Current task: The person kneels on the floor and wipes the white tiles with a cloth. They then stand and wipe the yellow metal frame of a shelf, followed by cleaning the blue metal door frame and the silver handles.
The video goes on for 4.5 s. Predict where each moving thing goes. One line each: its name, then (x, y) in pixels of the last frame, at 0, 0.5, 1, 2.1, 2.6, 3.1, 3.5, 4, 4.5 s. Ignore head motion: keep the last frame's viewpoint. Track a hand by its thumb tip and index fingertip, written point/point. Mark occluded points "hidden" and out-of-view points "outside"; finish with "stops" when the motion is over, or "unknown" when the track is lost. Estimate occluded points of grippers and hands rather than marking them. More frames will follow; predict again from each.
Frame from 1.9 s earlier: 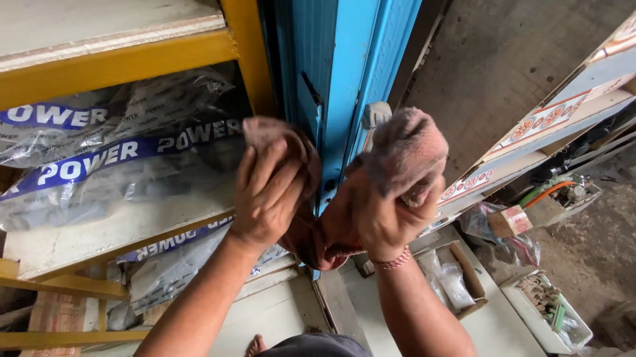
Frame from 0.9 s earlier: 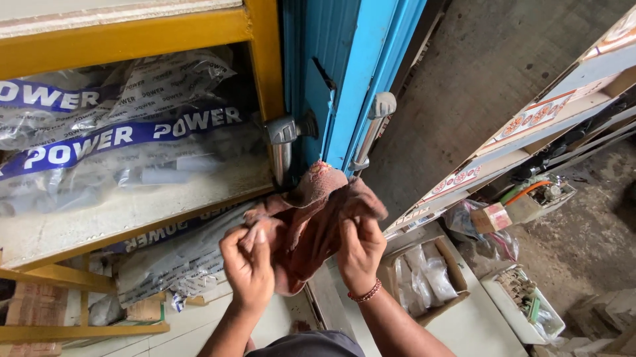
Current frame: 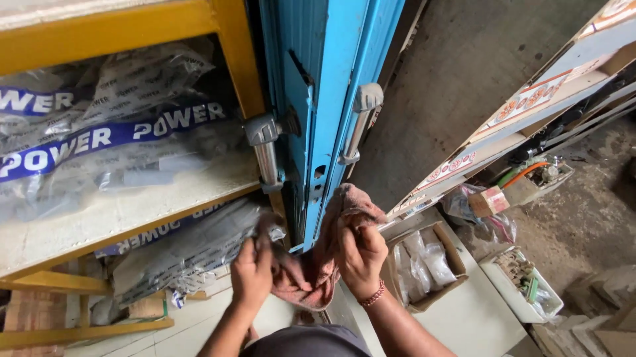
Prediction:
pink cleaning cloth: (320, 253) (277, 202) (287, 196) (290, 225) (309, 210) (329, 211) (318, 215) (343, 205) (328, 219)
left hand: (265, 241)/(268, 242) (251, 188)/(258, 186) (259, 185)/(260, 187) (266, 209)/(266, 204) (273, 223)/(270, 217) (271, 209)/(262, 200) (283, 202)/(274, 201) (290, 186)/(271, 161) (216, 169)/(205, 159)
right hand: (346, 227)/(345, 230) (292, 207)/(298, 175) (288, 208)/(281, 184) (308, 242)/(302, 245) (320, 219)/(310, 213) (359, 168)/(343, 146) (346, 172)/(349, 152) (347, 84)/(368, 101) (357, 98)/(352, 97)

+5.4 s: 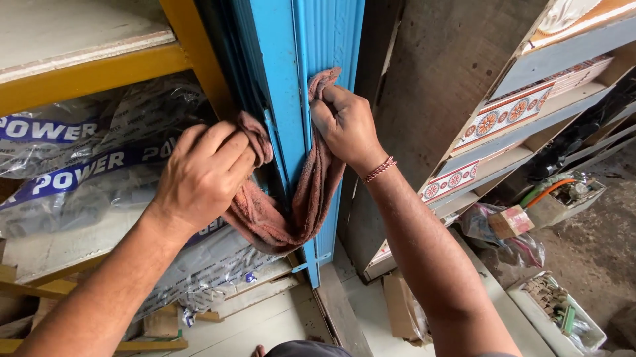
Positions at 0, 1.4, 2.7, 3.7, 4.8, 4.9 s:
pink cleaning cloth: (288, 223) (307, 206) (325, 159) (332, 152) (302, 234) (314, 239)
left hand: (246, 147)/(246, 156) (248, 149)/(254, 143) (242, 148)/(244, 133) (306, 166)/(304, 162) (256, 209)/(243, 198) (252, 214)/(237, 204)
right hand: (321, 104)/(338, 119) (325, 109)/(325, 113) (327, 113)/(326, 123) (320, 166)/(323, 165) (334, 210)/(332, 209) (332, 197)/(334, 183)

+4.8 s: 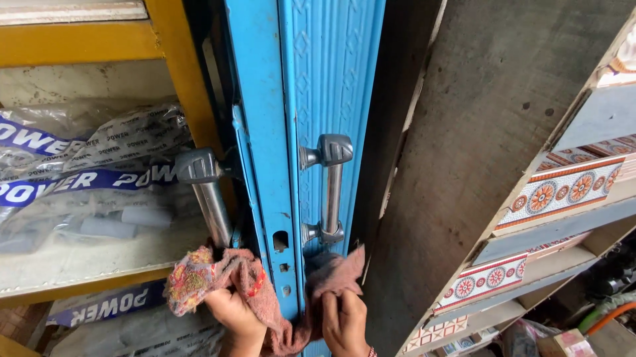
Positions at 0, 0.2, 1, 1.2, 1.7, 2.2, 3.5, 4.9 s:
pink cleaning cloth: (278, 317) (291, 327) (281, 325) (280, 305) (262, 291) (299, 318) (291, 336) (211, 292)
left hand: (225, 270)/(214, 252) (218, 275)/(204, 258) (203, 254)/(215, 248) (209, 281)/(221, 271) (212, 262)/(214, 244) (271, 312)/(282, 309) (286, 339)/(281, 335) outside/(62, 353)
right hand: (328, 291)/(326, 289) (324, 269)/(330, 250) (335, 244)/(332, 248) (285, 270)/(303, 265) (266, 313)/(261, 282) (302, 323)/(320, 294) (283, 329)/(296, 329) (187, 296)/(210, 284)

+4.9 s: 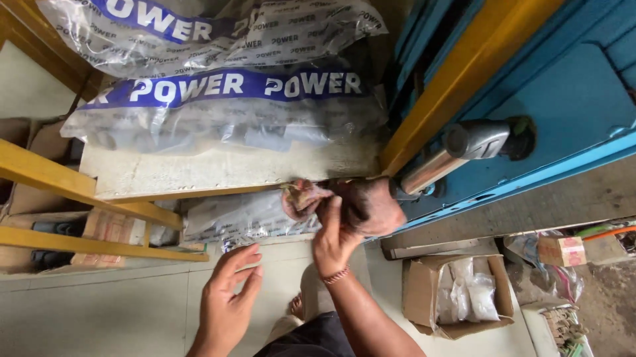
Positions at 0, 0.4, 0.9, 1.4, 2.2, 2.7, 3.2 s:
pink cleaning cloth: (353, 203) (220, 219) (303, 210) (93, 207) (134, 238) (137, 250) (150, 253)
left hand: (259, 270)/(258, 246) (194, 252)/(185, 235) (86, 229)/(65, 214) outside/(39, 187) (120, 239)/(113, 221) (127, 224)/(121, 223) (145, 214)/(117, 208)
right hand: (333, 205)/(348, 195) (208, 224)/(214, 225) (305, 210)/(298, 216) (144, 200)/(142, 196) (121, 255)/(125, 244) (128, 243)/(137, 245) (113, 239)/(134, 233)

